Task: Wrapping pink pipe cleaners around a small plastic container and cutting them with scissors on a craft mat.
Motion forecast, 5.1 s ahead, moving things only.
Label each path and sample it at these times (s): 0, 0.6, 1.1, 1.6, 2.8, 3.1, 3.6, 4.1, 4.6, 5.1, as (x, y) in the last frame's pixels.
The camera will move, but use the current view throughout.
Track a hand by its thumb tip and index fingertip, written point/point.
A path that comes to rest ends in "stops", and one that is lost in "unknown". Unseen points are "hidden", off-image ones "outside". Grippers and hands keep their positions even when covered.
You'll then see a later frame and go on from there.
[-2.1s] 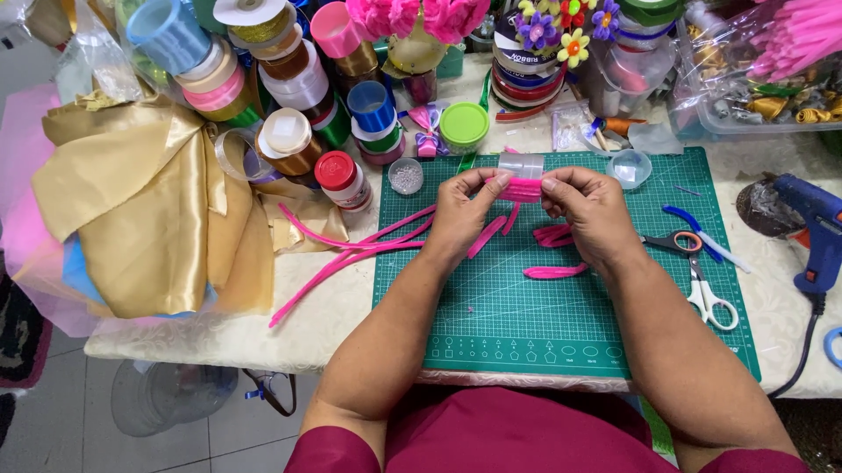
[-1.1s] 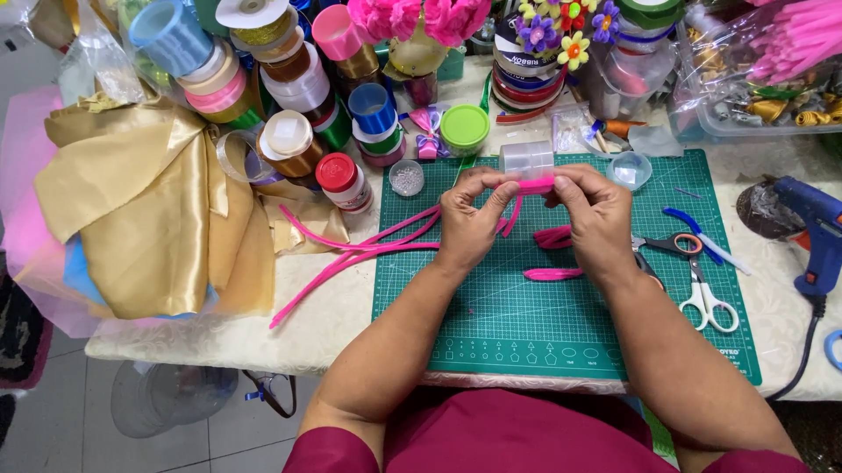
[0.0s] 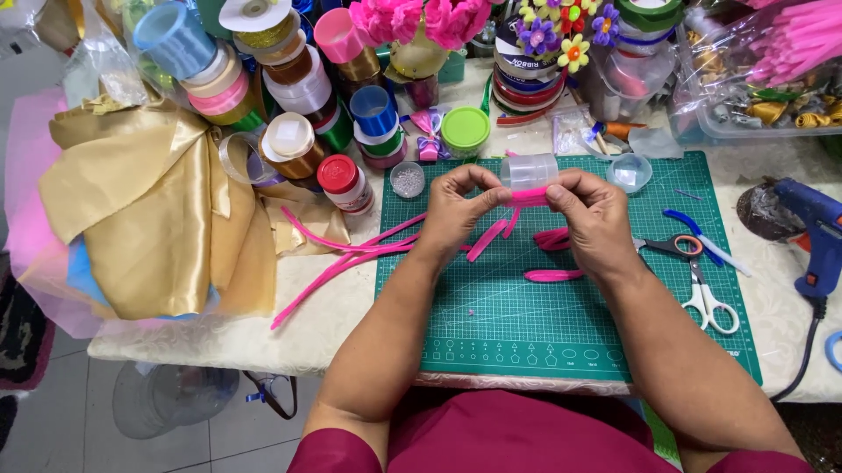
small clear plastic container with pink pipe cleaners: (530, 177) (531, 170) (529, 170) (513, 169) (528, 182) (526, 183) (519, 177) (520, 178) (525, 176) (532, 171)
left hand: (515, 192)/(504, 184) (523, 193)/(497, 170) (515, 185)/(514, 183) (499, 177)/(500, 181) (529, 190)/(527, 180) (526, 189)/(524, 181) (515, 180)/(512, 177) (511, 175)/(515, 180) (511, 176)/(515, 178) (516, 179)/(520, 173)
right hand: (544, 188)/(541, 189) (534, 192)/(533, 196) (541, 186)/(538, 187) (528, 185)/(525, 181) (538, 183)/(533, 183) (535, 186)/(530, 189) (549, 180)/(536, 178) (546, 184)/(531, 188) (551, 182)/(548, 180) (558, 176)/(563, 176)

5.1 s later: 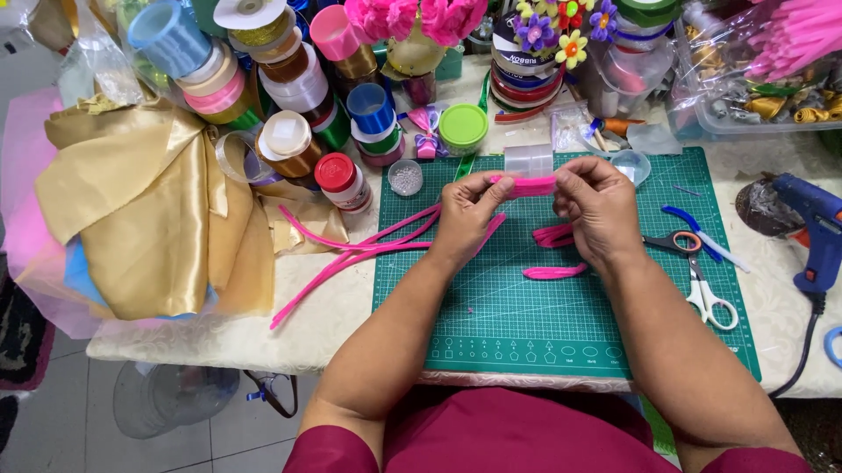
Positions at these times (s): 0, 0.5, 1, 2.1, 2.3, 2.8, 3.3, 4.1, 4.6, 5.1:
small clear plastic container with pink pipe cleaners: (529, 168) (525, 160) (528, 163) (532, 165) (530, 158) (520, 140) (515, 120) (461, 88) (466, 100) (455, 112)
short folded pink pipe cleaner: (492, 229) (492, 229) (492, 229) (492, 229) (492, 229) (492, 229) (492, 229) (486, 225) (500, 185) (486, 207)
left hand: (513, 176)/(518, 170) (514, 179)/(520, 173) (509, 178)/(511, 171) (501, 172)/(497, 164) (499, 167)/(493, 159) (501, 159)/(497, 150) (506, 129)/(505, 135) (447, 100)/(450, 104) (455, 109)/(453, 111) (450, 125)/(450, 125)
right hand: (555, 172)/(561, 172) (550, 174)/(546, 169) (543, 175)/(539, 180) (538, 182)/(543, 193) (532, 178)/(541, 191) (525, 161)/(529, 169) (527, 127)/(534, 133) (498, 212)/(494, 201) (522, 190)/(519, 189) (506, 215)/(502, 212)

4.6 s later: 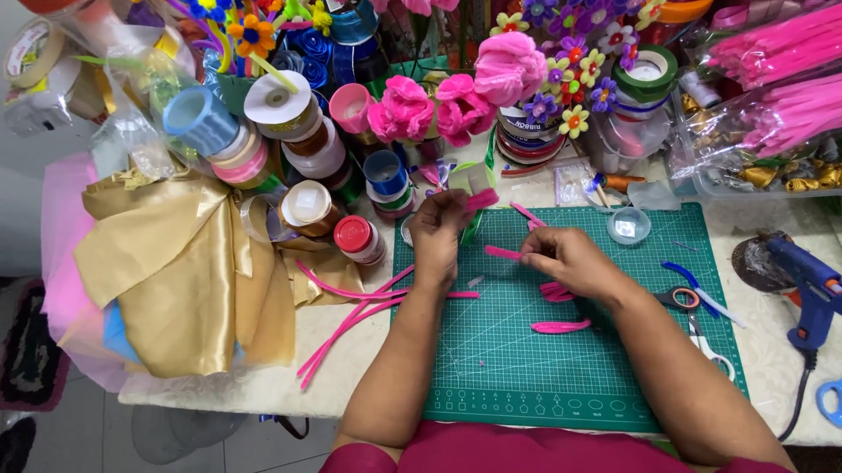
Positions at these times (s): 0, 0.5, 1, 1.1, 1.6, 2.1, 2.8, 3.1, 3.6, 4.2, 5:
small clear plastic container with pink pipe cleaners: (474, 187) (464, 196) (486, 208) (489, 210) (486, 215) (508, 228) (516, 234) (497, 228) (496, 228) (516, 232) (519, 237)
short folded pink pipe cleaner: (505, 254) (493, 270) (496, 272) (494, 272) (505, 258) (526, 236) (533, 235) (514, 240) (514, 240) hidden hidden
short straight pink pipe cleaner: (529, 215) (529, 215) (529, 215) (529, 215) (529, 215) (529, 215) (529, 215) (529, 215) (545, 201) (520, 231) (517, 234)
left hand: (464, 194)/(462, 196) (460, 207)/(460, 207) (480, 215)/(477, 210) (483, 216)/(478, 212) (479, 220)/(479, 222) (506, 237)/(510, 230) (520, 248)/(520, 248) (499, 236)/(501, 239) (487, 232)/(475, 213) (509, 242)/(496, 206) (516, 246)/(500, 203)
right hand: (526, 263)/(523, 261) (511, 280)/(507, 276) (511, 275)/(514, 277) (511, 276)/(514, 277) (524, 264)/(520, 259) (532, 246)/(536, 240) (534, 247)/(540, 232) (560, 228)/(562, 218) (563, 222)/(561, 214) (551, 242)/(542, 238) (552, 244)/(534, 241)

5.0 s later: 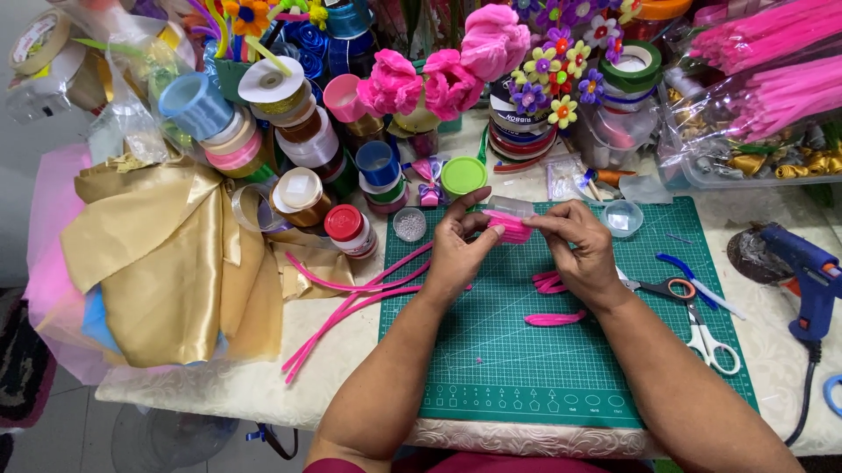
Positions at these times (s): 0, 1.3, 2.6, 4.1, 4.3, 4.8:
left hand: (506, 228)/(490, 186) (511, 227)/(489, 189) (518, 229)/(487, 189) (520, 235)/(492, 191) (521, 234)/(491, 192) (513, 225)/(494, 209)
right hand: (543, 224)/(524, 219) (533, 230)/(533, 233) (543, 222)/(549, 219) (525, 235)/(523, 237) (519, 234)/(519, 234) (518, 238)/(521, 240)

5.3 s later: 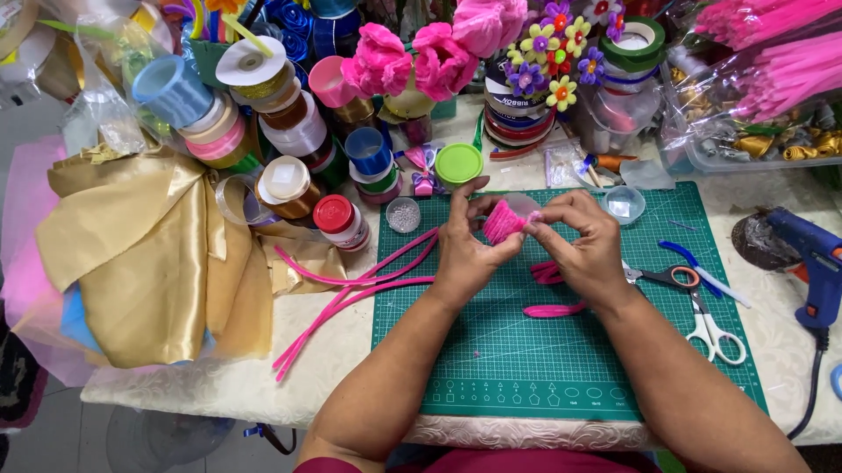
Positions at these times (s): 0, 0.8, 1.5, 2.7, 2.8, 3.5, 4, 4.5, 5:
small clear plastic container with pink pipe cleaners: (510, 218) (498, 212) (491, 210) (510, 228) (512, 229) (510, 226) (497, 218) (488, 207) (484, 207)
black and orange scissors: (653, 277) (653, 277) (647, 288) (565, 263) (566, 264) (565, 269) (625, 268) stops
left hand: (524, 236)/(484, 178) (511, 226)/(496, 196) (498, 221)/(491, 190) (520, 248)/(521, 211) (521, 251)/(522, 212) (518, 246)/(516, 210) (502, 231)/(501, 200) (504, 217)/(484, 184) (510, 220)/(481, 182)
right hand: (529, 223)/(531, 218) (609, 189)/(612, 158) (661, 306)/(678, 289) (569, 301)/(593, 287) (570, 301)/(594, 290) (564, 302)/(594, 307) (630, 297)/(669, 265) (552, 234)/(548, 230) (512, 208)/(512, 196)

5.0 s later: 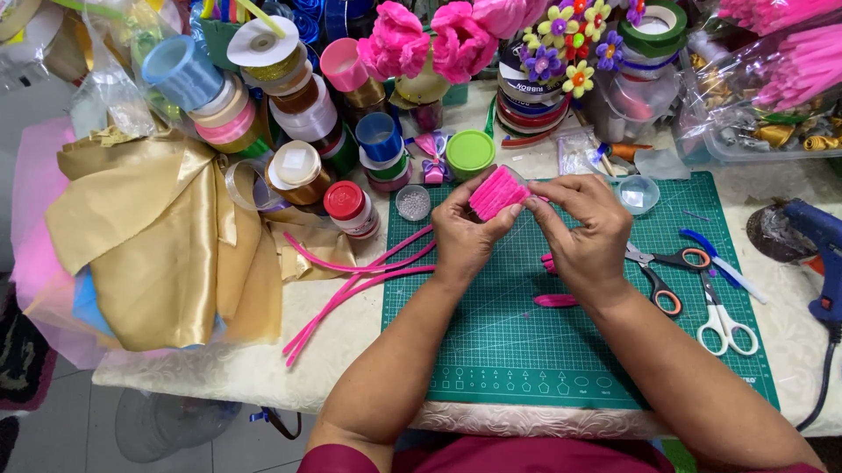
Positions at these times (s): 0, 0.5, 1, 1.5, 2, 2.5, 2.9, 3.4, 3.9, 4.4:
small clear plastic container with pink pipe cleaners: (500, 193) (514, 203) (520, 212) (474, 182) (492, 186) (523, 195) stops
short bent pink pipe cleaner: (549, 261) (549, 261) (549, 261) (567, 257) (547, 191) (529, 200) (523, 199) (520, 196) stops
left hand: (526, 207)/(497, 168) (537, 222)/(508, 173) (544, 233)/(529, 184) (475, 182)/(462, 167) (504, 191)/(486, 177) (532, 209)/(525, 199) (531, 208)/(528, 198) (513, 194)/(513, 193) stops
right hand: (530, 194)/(530, 182) (538, 206)/(531, 211) (541, 213)/(537, 216) (582, 257)/(573, 248) (551, 201)/(546, 192) (545, 200)/(539, 197) (549, 202)/(534, 206) (543, 204)/(539, 195) (550, 200)/(537, 201) (547, 203)/(536, 204)

